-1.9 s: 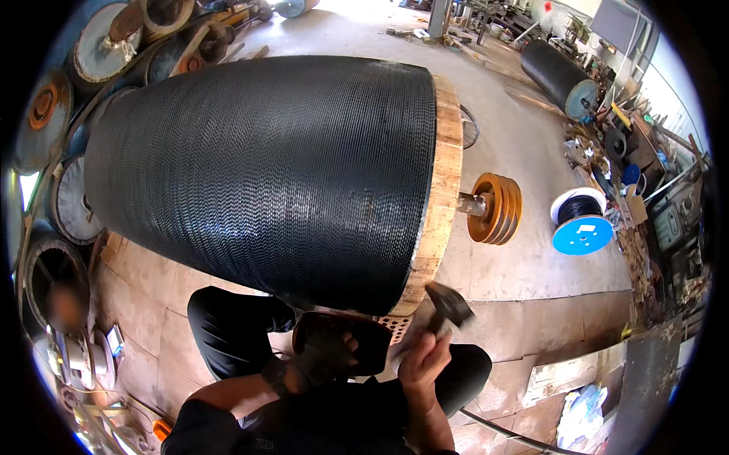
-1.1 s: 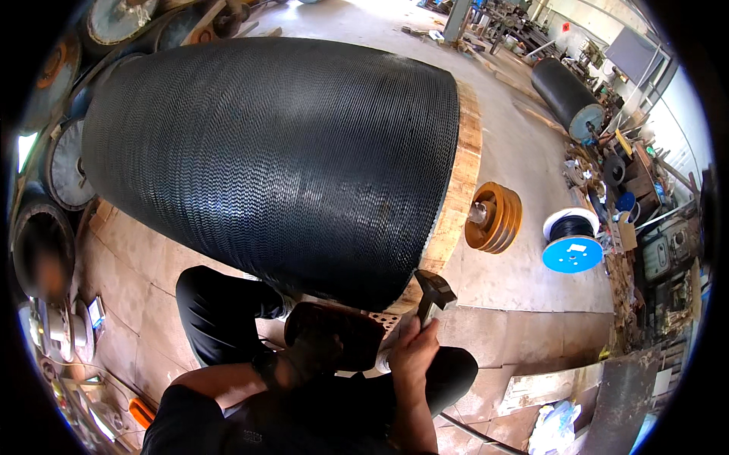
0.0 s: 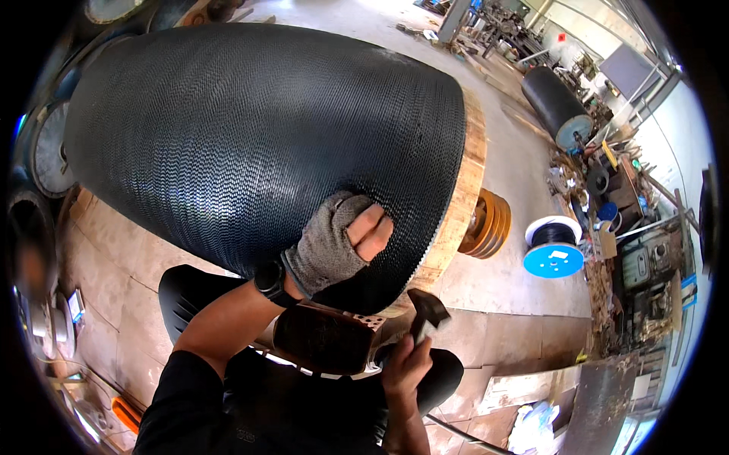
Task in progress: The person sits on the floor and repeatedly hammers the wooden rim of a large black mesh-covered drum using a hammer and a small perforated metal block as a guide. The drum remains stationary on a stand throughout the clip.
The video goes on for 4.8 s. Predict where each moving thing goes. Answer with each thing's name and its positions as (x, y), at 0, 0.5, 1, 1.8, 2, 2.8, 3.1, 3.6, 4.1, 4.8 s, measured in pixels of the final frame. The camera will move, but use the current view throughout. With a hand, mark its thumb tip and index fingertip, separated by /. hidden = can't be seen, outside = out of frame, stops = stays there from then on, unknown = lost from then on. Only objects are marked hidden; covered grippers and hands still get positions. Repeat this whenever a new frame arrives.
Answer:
steel-headed hammer: (428, 309) (466, 359) (427, 305) (424, 293) (423, 292) (463, 356) (465, 347) (428, 296) (440, 324) (414, 303)
left hand: (375, 229)/(392, 217) (374, 215)/(392, 207) (387, 250)/(402, 243) (404, 282)/(427, 245) (406, 284)/(429, 244) (334, 350)/(333, 339) (331, 341)/(332, 336) (363, 294)/(386, 278) (384, 229)/(404, 218) (375, 195)/(398, 184)
right hand: (413, 332)/(412, 336) (423, 337)/(420, 339) (403, 335)/(412, 333) (407, 328)/(415, 325) (411, 330)/(416, 329) (420, 340)/(415, 340) (423, 341)/(411, 342) (414, 328)/(418, 332) (416, 340)/(414, 341) (397, 334)/(408, 331)

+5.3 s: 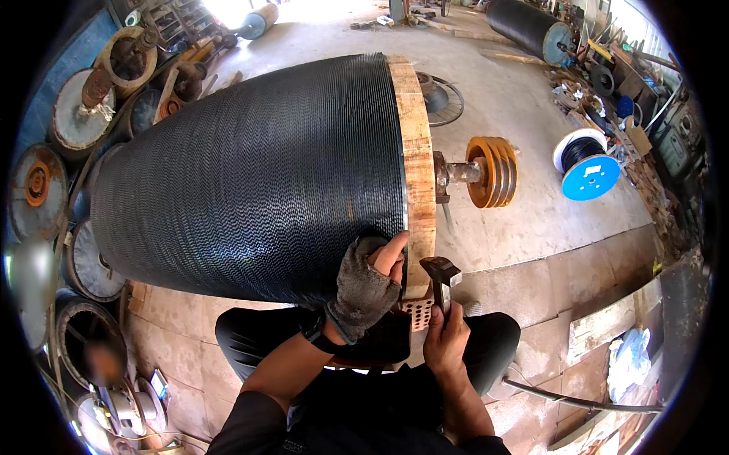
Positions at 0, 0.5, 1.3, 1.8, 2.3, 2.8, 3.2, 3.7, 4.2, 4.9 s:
steel-headed hammer: (441, 272) (442, 262) (444, 261) (517, 331) (443, 263) (483, 296) (481, 309) (442, 277) (436, 264) (441, 270)
left hand: (393, 262)/(406, 234) (408, 256)/(404, 212) (389, 346)/(393, 327) (385, 350)/(385, 343) (378, 289)/(381, 273) (360, 221)/(364, 206) (349, 209)/(356, 190) (397, 265)/(406, 243) (401, 257)/(407, 215) (412, 256)/(402, 209)
right hand: (433, 310)/(442, 306) (433, 303)/(445, 297) (439, 297)/(442, 300) (457, 315)/(449, 314) (438, 301)/(445, 306) (445, 309)/(449, 311) (438, 306)/(446, 302) (432, 313)/(440, 309) (431, 305)/(439, 299) (436, 302)/(446, 300)

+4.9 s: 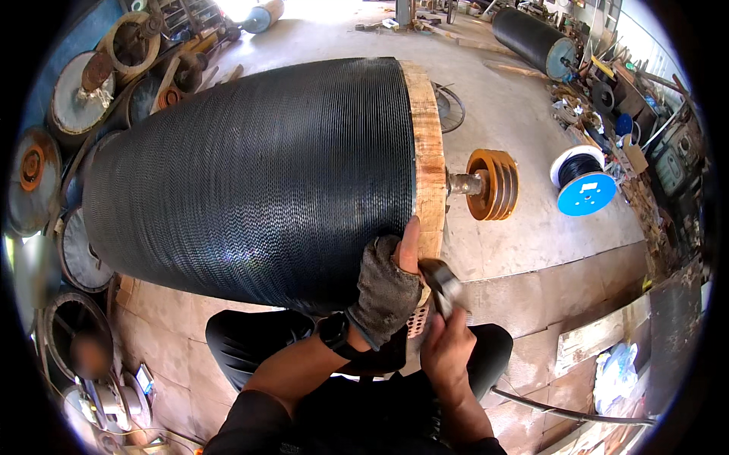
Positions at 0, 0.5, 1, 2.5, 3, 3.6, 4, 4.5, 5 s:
steel-headed hammer: (442, 283) (486, 306) (446, 270) (469, 291) (439, 289) (443, 280) (443, 272) (444, 274) (500, 310)
left hand: (415, 268)/(410, 222) (384, 359)/(388, 343) (388, 356)/(385, 346) (357, 235)/(365, 224) (381, 266)/(394, 250) (410, 270)/(414, 232) (414, 269)/(410, 224) (385, 359)/(393, 336) (386, 356)/(389, 345)
right hand: (436, 314)/(446, 312) (456, 326)/(453, 332) (444, 316)/(450, 320) (442, 321)/(444, 322) (429, 325)/(438, 319) (430, 317)/(440, 310) (439, 316)/(445, 312) (444, 314)/(445, 318) (455, 324)/(448, 326)

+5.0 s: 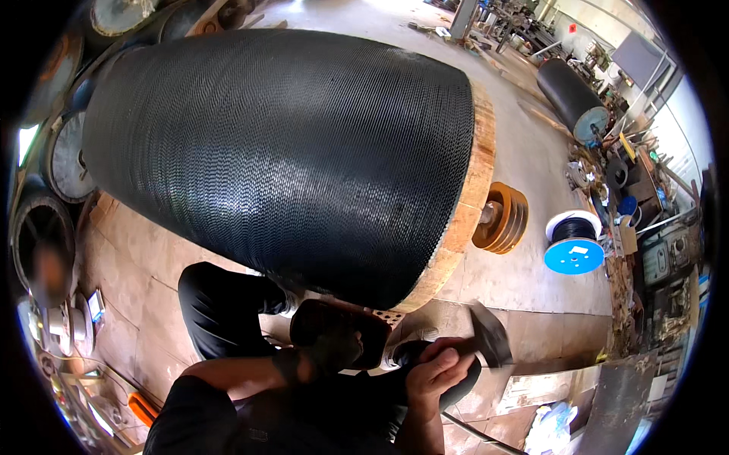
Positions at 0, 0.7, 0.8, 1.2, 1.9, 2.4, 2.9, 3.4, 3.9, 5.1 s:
steel-headed hammer: (489, 336) (499, 366) (446, 290) (447, 302) (432, 298) (439, 296) (440, 283) (443, 282) (482, 352) (446, 299)
left hand: (359, 350)/(363, 340) (373, 336)/(379, 326) (383, 315)/(392, 305) (391, 225)/(409, 213) (383, 194)/(406, 175) (410, 276)/(434, 247) (420, 272)/(442, 229) (424, 278)/(438, 232) (368, 353)/(366, 344) (364, 359)/(368, 347)
right hand: (446, 338)/(436, 338) (445, 335)/(437, 339) (434, 325)/(431, 332) (433, 328)/(432, 332) (415, 328)/(427, 325) (423, 329)/(430, 327) (426, 321)/(436, 317) (433, 323)/(438, 322) (438, 334)/(434, 334) (433, 327)/(431, 330)

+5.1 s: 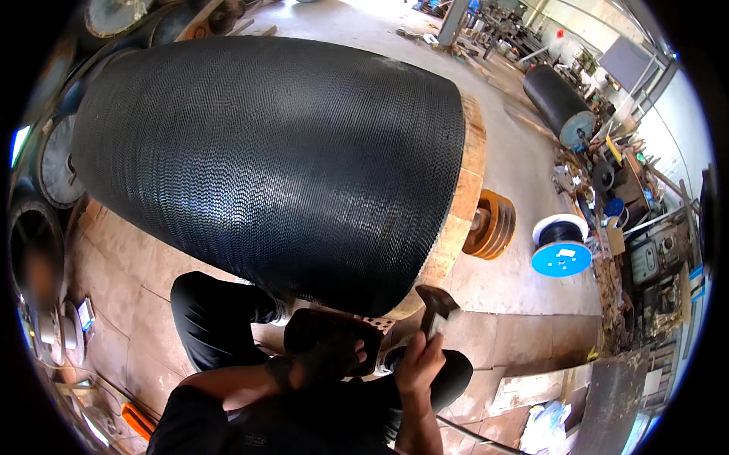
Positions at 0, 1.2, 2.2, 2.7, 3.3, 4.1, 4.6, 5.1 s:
steel-headed hammer: (436, 303) (426, 301) (432, 302) (457, 342) (477, 352) (435, 296) (475, 344) (439, 297)
left hand: (358, 364)/(360, 352) (359, 201)/(386, 182) (409, 282)/(432, 243) (392, 311)/(404, 278) (348, 359)/(348, 344) (387, 269)/(397, 260) (393, 234)/(411, 220) (397, 227)/(408, 212)
right hand: (425, 331)/(423, 334) (413, 323)/(422, 323) (415, 328)/(423, 324) (424, 335)/(428, 329) (434, 339)/(425, 341) (422, 331)/(418, 337) (436, 349)/(427, 350) (427, 331)/(425, 337)

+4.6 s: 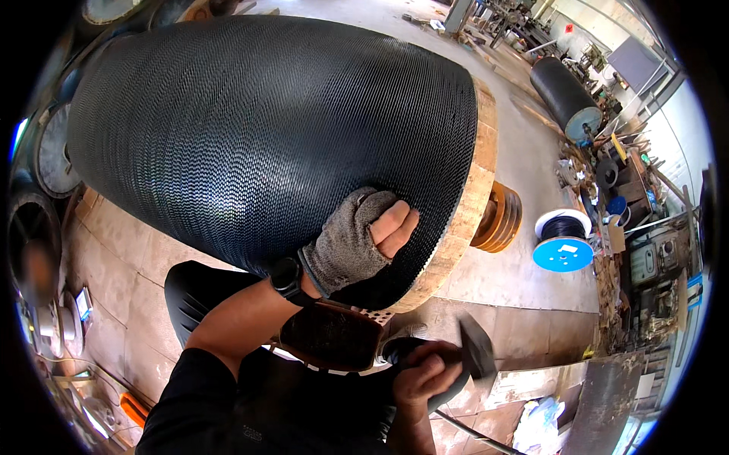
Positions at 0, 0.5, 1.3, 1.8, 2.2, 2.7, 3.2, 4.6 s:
steel-headed hammer: (476, 347) (441, 295) (470, 318) (425, 299) (429, 292) (434, 291) (480, 339) (478, 349)
left hand: (396, 230)/(417, 216) (401, 222)/(413, 207) (399, 207)/(421, 190) (402, 276)/(431, 257) (407, 280)/(441, 243) (418, 277)/(440, 230) (356, 354)/(363, 338) (365, 356)/(366, 348)
right hand: (436, 350)/(427, 351) (427, 330)/(425, 335) (434, 339)/(428, 335) (410, 330)/(417, 327) (413, 326)/(421, 321) (422, 322)/(427, 323) (439, 339)/(431, 337) (430, 337)/(427, 335)

